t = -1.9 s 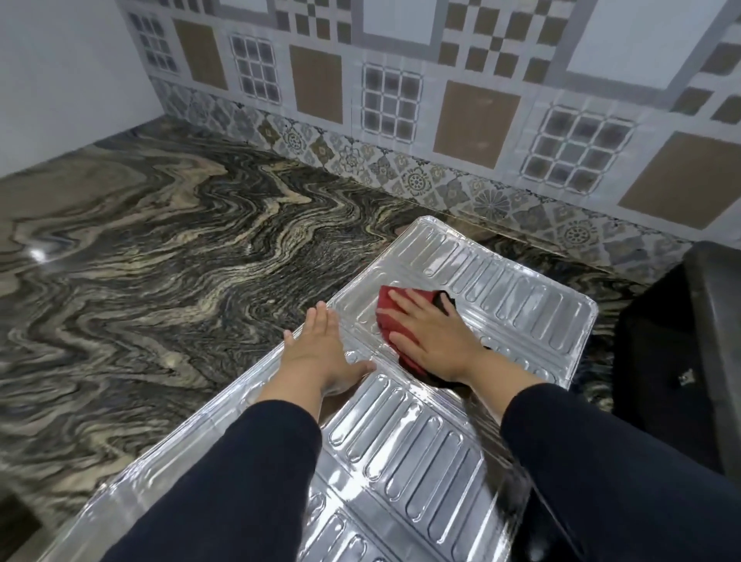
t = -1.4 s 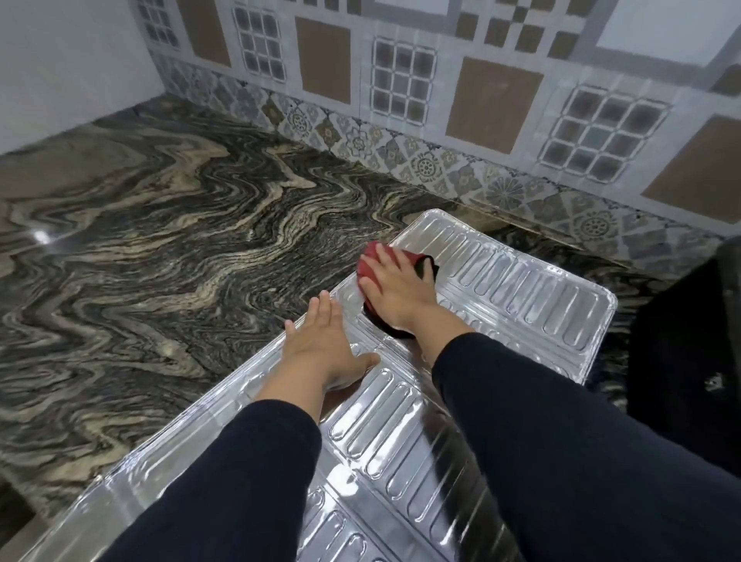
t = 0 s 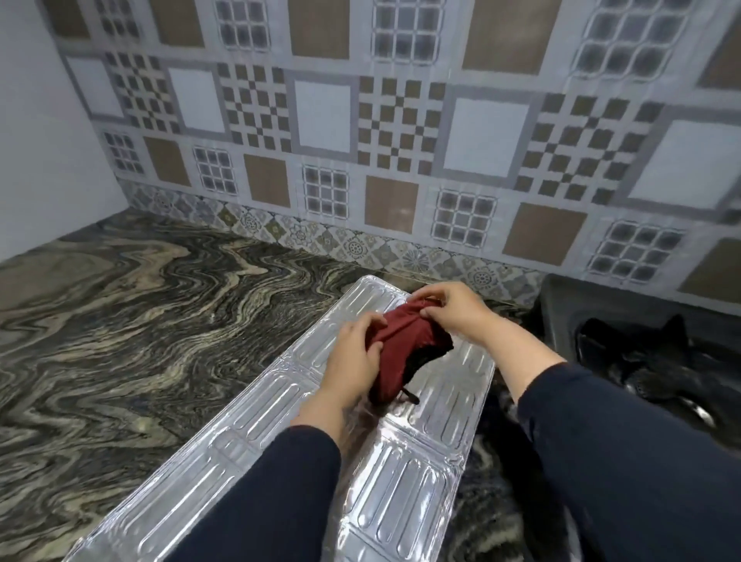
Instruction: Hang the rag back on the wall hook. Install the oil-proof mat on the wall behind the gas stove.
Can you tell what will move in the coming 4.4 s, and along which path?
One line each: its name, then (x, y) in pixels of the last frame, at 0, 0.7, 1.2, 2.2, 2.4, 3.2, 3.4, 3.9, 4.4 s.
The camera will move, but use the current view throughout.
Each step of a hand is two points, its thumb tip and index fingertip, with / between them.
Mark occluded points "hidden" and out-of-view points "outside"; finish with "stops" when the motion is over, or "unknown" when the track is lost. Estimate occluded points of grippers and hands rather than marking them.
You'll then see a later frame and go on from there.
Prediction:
red rag with black trim: (405, 344) (518, 13) (503, 36) (505, 30) stops
ribbed aluminum foil oil-proof mat: (353, 492) (517, 91) (431, 255) (302, 501) (288, 520) (211, 501) (165, 497) (105, 457) (243, 122)
left hand: (379, 345)/(388, 325) outside (490, 29)/(487, 12) (176, 432)/(200, 413) (122, 488)/(147, 454) outside/(32, 402) outside outside outside
right hand: (422, 314)/(406, 302) outside (519, 25)/(520, 1) (280, 386)/(268, 388) (230, 433)/(216, 432) (167, 333)/(145, 341) (183, 282)/(148, 281) (259, 220)/(239, 212) outside

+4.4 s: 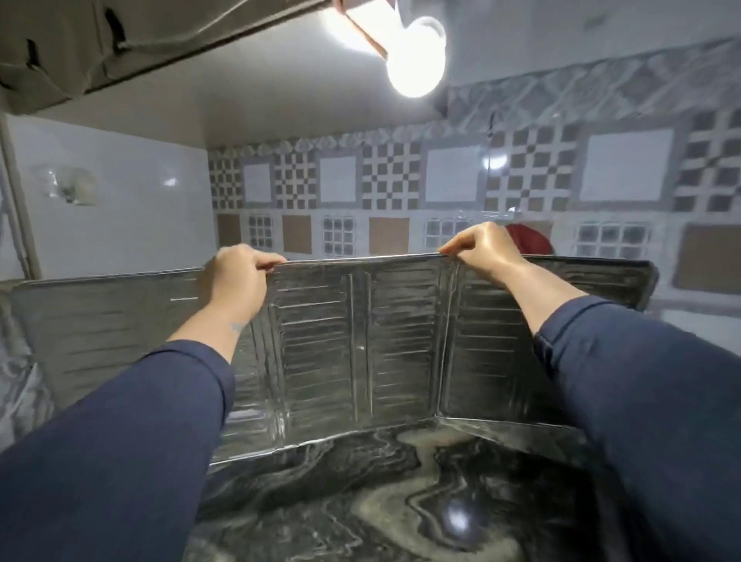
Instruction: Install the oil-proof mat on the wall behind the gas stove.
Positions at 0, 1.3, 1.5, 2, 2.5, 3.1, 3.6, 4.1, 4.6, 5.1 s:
ribbed aluminum foil oil-proof mat: (360, 345) (690, 374) (696, 370) (683, 409) (687, 413) (687, 414) (699, 409) (694, 413) (691, 412) (701, 416)
left hand: (249, 264)/(279, 257) (606, 290)/(611, 284) (613, 288)/(618, 283) (608, 330)/(612, 329) (556, 326)/(560, 323) (577, 333)/(572, 335) (597, 344)/(593, 349) (601, 343)/(597, 346) (592, 350)/(577, 356) (600, 345)/(581, 337)
right hand: (463, 254)/(442, 248) outside outside outside (624, 334)/(611, 331) (619, 331)/(604, 331) (632, 331)/(617, 331) (629, 334)/(614, 334) (623, 339)/(608, 332) (623, 342)/(609, 329)

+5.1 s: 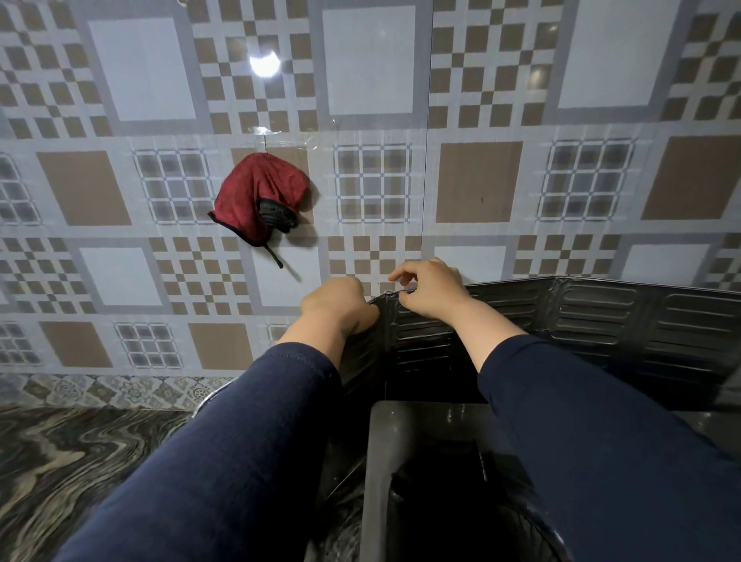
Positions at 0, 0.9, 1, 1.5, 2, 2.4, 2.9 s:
ribbed aluminum foil oil-proof mat: (465, 362) (456, 361) (448, 360) (440, 351) (436, 359) stops
left hand: (372, 303)/(358, 295) (344, 306)/(352, 298) (346, 302)/(349, 304) (351, 307)/(356, 307) (348, 304)/(352, 312) (357, 300)/(348, 316) (359, 309)/(345, 325)
right hand: (400, 292)/(387, 279) (410, 279)/(398, 281) (403, 274)/(390, 276) (390, 267)/(380, 268) (388, 284)/(375, 282) (391, 275)/(379, 275) (391, 281)/(377, 275)

